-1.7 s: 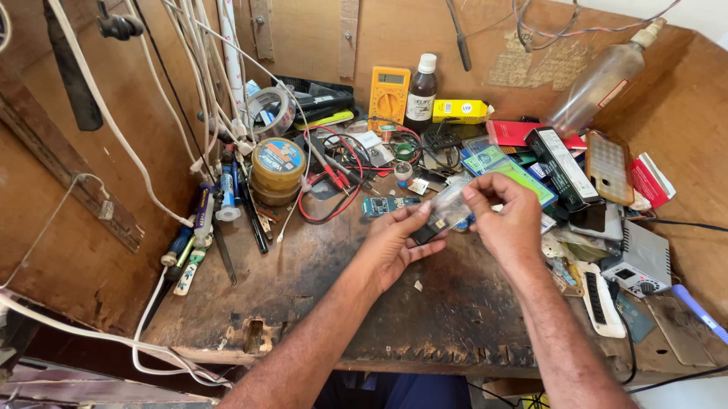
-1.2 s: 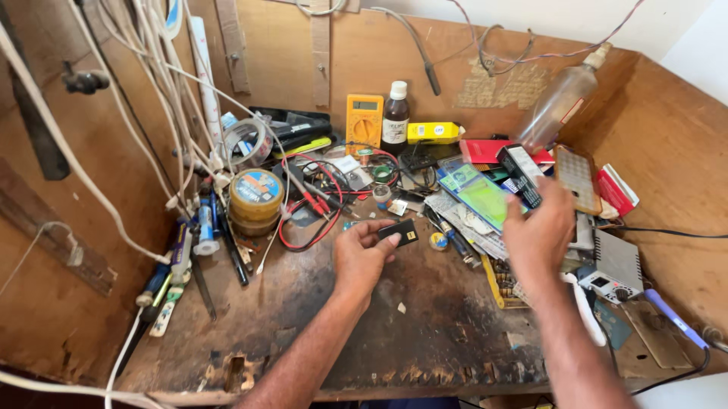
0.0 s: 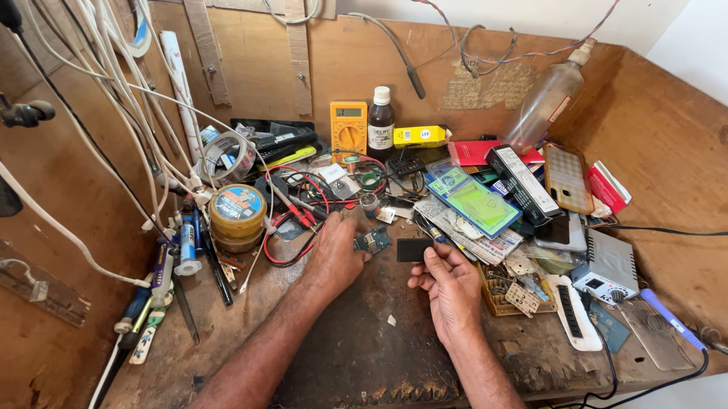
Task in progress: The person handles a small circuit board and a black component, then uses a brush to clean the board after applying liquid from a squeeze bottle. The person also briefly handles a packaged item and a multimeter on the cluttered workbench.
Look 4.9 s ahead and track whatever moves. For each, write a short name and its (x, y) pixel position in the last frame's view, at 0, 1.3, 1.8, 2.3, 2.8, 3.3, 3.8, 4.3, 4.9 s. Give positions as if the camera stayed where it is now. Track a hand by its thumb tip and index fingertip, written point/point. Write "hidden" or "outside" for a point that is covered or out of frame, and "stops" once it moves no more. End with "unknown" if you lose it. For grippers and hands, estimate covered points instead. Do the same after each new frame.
small teal circuit board with white keypad side: (371, 242) (354, 236) (352, 237) (354, 237) (354, 240) (355, 245) (351, 251) stops
small black display component: (414, 250) (415, 244) (414, 251) (417, 247) (416, 226) (386, 234) (381, 233) (375, 238) (375, 239)
left hand: (364, 258)/(361, 229) (345, 232)/(355, 210) (345, 236)/(358, 210) (349, 234)/(366, 224) (351, 238)/(370, 227) (350, 234)/(371, 229) (351, 234)/(373, 235) stops
right hand: (431, 252)/(426, 246) (420, 259)/(426, 235) (425, 257)/(429, 233) (425, 256)/(427, 246) (420, 241)/(422, 219) (401, 225)/(396, 217) (397, 223)/(392, 219) (391, 227)/(387, 220) (390, 229)/(387, 223)

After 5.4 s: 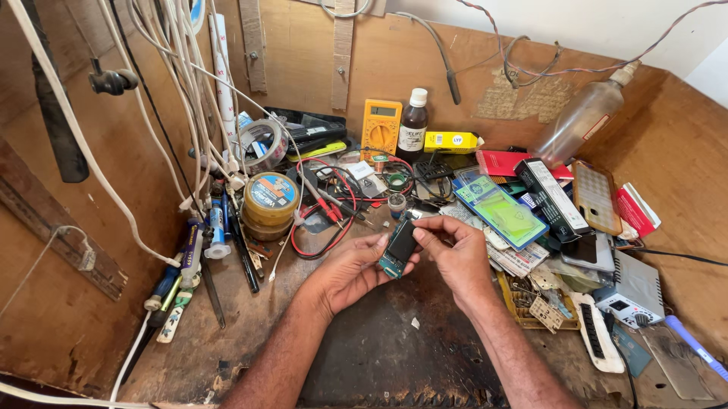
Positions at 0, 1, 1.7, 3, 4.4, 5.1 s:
small teal circuit board with white keypad side: (395, 254) (393, 254) (394, 255) (428, 223) (437, 223) (436, 222)
left hand: (385, 238)/(406, 237) (383, 233)/(404, 235) (385, 236)/(404, 233) (379, 226)/(398, 230) (430, 213)/(436, 206) (431, 213)/(436, 206)
right hand: (417, 235)/(414, 225) (405, 261)/(405, 226) (406, 266)/(405, 229) (453, 231)/(440, 222) (461, 224)/(436, 220) (458, 223)/(436, 220)

